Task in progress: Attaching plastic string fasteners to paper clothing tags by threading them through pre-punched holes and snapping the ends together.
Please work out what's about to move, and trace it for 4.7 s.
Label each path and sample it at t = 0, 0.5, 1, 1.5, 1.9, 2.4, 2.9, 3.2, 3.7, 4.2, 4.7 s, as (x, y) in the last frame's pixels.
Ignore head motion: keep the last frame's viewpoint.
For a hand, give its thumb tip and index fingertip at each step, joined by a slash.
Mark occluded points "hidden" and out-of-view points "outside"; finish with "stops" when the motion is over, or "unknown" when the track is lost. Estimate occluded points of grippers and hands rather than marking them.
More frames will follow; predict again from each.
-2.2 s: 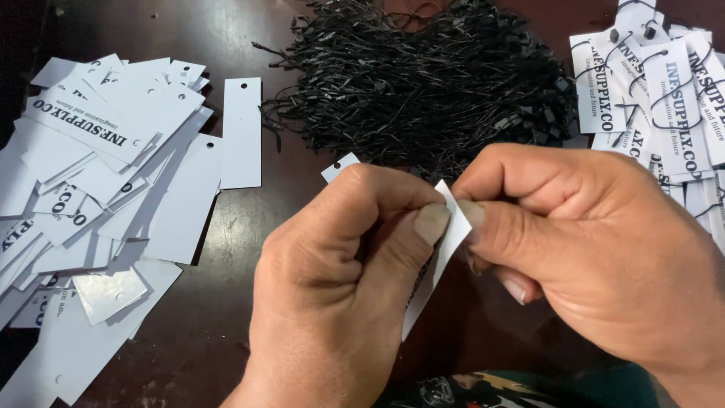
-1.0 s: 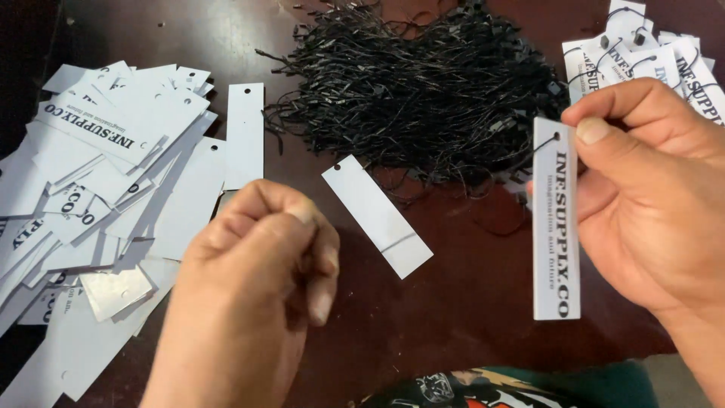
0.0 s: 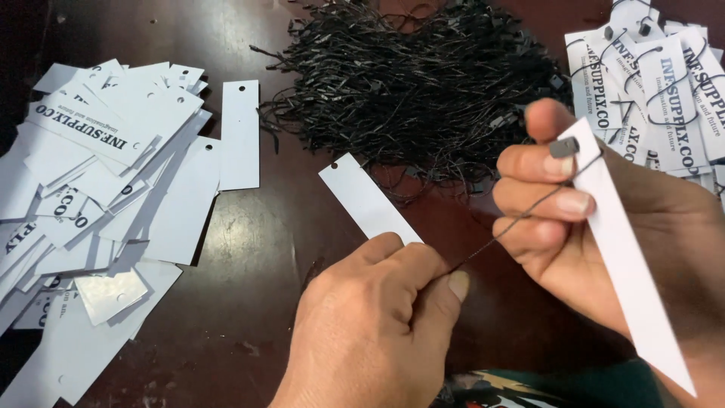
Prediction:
white printed paper tag: (623, 255) (621, 246) (542, 225) (640, 241) (551, 164) (583, 194) (579, 169) (573, 189) (501, 159) (510, 174) (508, 155)
black string fastener: (530, 209) (570, 182) (529, 165) (611, 186) (545, 128) (589, 174) (567, 170) (533, 162) (475, 137) (491, 169) (516, 161)
left hand: (454, 283)/(418, 314) (444, 271)/(451, 271) (503, 208)/(490, 169) (591, 210)/(578, 226) (552, 156)/(546, 194) (594, 193)/(573, 187) (575, 201)/(555, 168) (583, 216)/(536, 161) (521, 181)/(500, 203) (549, 173)/(489, 154) (545, 168)/(515, 188)
right hand: (578, 159)/(543, 114) (587, 132)/(581, 102) (543, 143)/(540, 104) (590, 133)/(570, 135) (602, 155)/(565, 139) (575, 199)/(534, 200) (572, 206)/(567, 194) (592, 208)/(562, 232) (579, 197)/(552, 184) (563, 197)/(520, 209) (548, 191)/(554, 200)

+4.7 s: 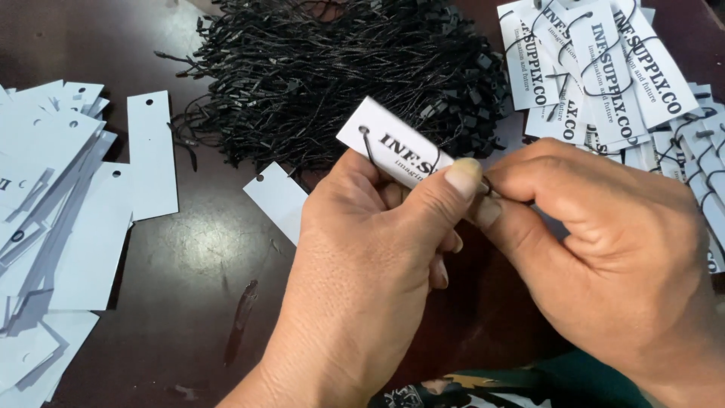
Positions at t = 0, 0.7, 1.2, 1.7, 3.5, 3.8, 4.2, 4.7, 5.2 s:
white printed paper tag: (419, 156) (476, 145) (609, 58) (607, 45) (612, 27) stops
black string fastener: (436, 159) (497, 151) (611, 55) (606, 40) hidden hidden hidden hidden hidden
left hand: (467, 164)/(439, 189) (489, 175)/(467, 210) (431, 210)/(442, 180) (409, 261)/(415, 222) unknown
right hand: (472, 189)/(479, 198) (501, 179)/(514, 162) (617, 82)/(662, 50) (632, 57)/(646, 34) (417, 190)/(413, 181) (412, 218)/(400, 200) (390, 243)/(374, 216) (396, 231)/(372, 202) (377, 203)/(364, 179)

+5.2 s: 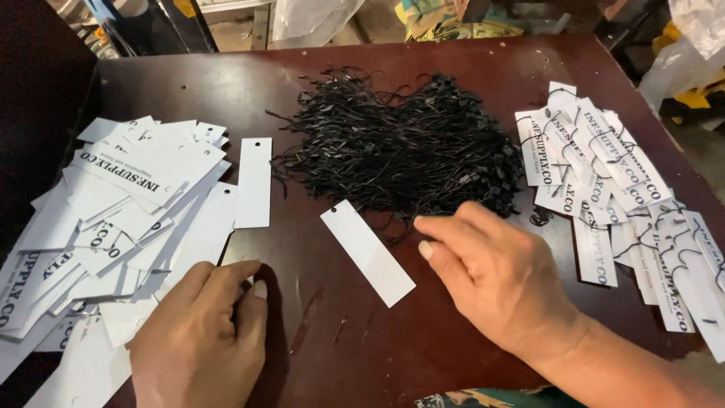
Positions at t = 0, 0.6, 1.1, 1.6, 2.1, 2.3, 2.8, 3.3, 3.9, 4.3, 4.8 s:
black string fastener: hidden hidden hidden (399, 234) (429, 219) (431, 217) (504, 205) (506, 221) (458, 230) (440, 279) (418, 292)
black string fastener: hidden hidden hidden hidden hidden hidden hidden (391, 224) (372, 234) (370, 236) (367, 238)
left hand: (250, 281)/(260, 267) (254, 286)/(258, 268) (250, 283)/(257, 271) (250, 285)/(260, 272) (331, 269)/(325, 237) (429, 237)/(431, 193) (423, 197)/(417, 210) (388, 188)/(387, 195) (357, 192)/(355, 201) (433, 266)/(426, 278) (419, 291)/(377, 323)
right hand: (427, 242)/(419, 222) (410, 216)/(413, 221) (409, 214)/(422, 227) (411, 219)/(407, 230) (451, 215)/(428, 195) (453, 218)/(430, 191) (563, 198)/(560, 176) (605, 248)/(597, 231) (551, 266)/(533, 251) (515, 280)/(493, 232) (423, 277)/(399, 279)

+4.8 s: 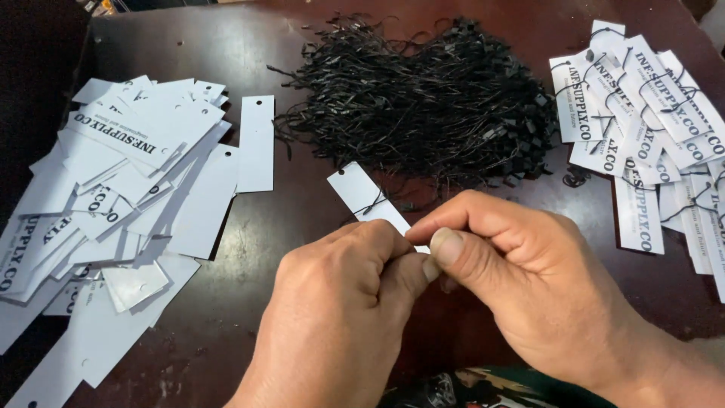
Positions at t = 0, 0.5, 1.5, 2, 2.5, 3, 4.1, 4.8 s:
white printed paper tag: (116, 136) (116, 136) (140, 146) (332, 210) (385, 202) (402, 214) (432, 220) (405, 222)
black string fastener: (428, 258) (396, 267) (401, 261) (387, 243) (421, 233) (422, 211) (447, 235) hidden
left hand: (430, 257)/(383, 290) (372, 223)/(336, 271) (152, 155)/(152, 163) (337, 211)/(325, 197) (398, 226)/(409, 191) (412, 238)/(425, 213) (424, 220)/(414, 227) (434, 239)/(423, 186)
right hand: (434, 240)/(408, 245) (410, 261)/(417, 274) (411, 261)/(416, 273) (398, 247)/(406, 251) (419, 234)/(426, 240) (432, 241)/(437, 250) (445, 224)/(446, 237) (457, 219)/(454, 222)

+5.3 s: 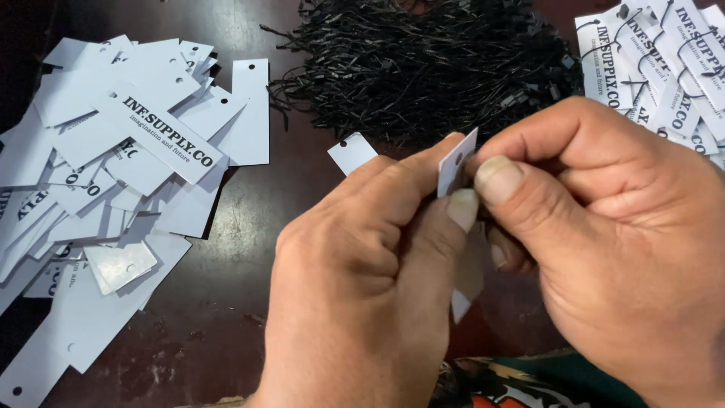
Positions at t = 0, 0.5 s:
white printed paper tag: (459, 215) (439, 225)
left hand: (462, 194)/(466, 145) (406, 176)/(409, 132)

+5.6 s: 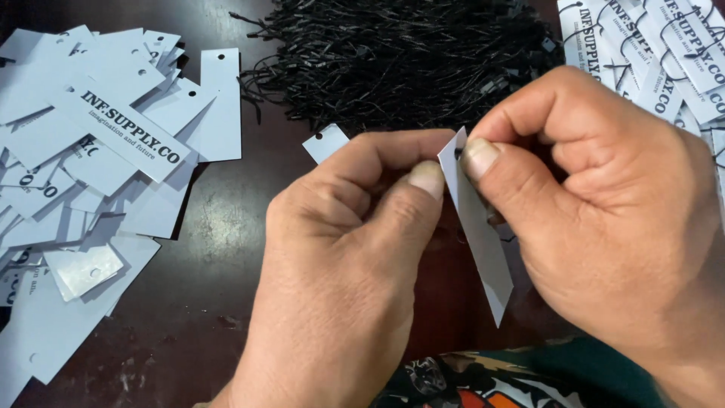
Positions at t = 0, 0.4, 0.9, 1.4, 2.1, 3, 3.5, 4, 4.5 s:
white printed paper tag: (476, 227) (452, 280) (452, 283) (456, 264) (475, 230) (535, 218) (532, 195) (549, 187) (567, 159)
black string fastener: (464, 156) (471, 182) (483, 215) (436, 188) (374, 167) (456, 183) (479, 178) (528, 191) (559, 174)
left hand: (437, 164)/(472, 150) (454, 174)/(459, 198) (423, 192)/(423, 214) (388, 185)/(387, 207) (267, 144)/(251, 155) (383, 227)/(387, 239) (406, 223)/(411, 223) (472, 218)/(473, 236) (522, 205)/(540, 222)
right hand: (583, 145)/(589, 162) (467, 171)/(474, 192) (485, 166)/(427, 155) (472, 199)/(448, 186) (500, 193)/(491, 175) (531, 146)/(484, 143) (537, 183)/(490, 146) (534, 140)/(522, 140) (558, 153)/(535, 119)

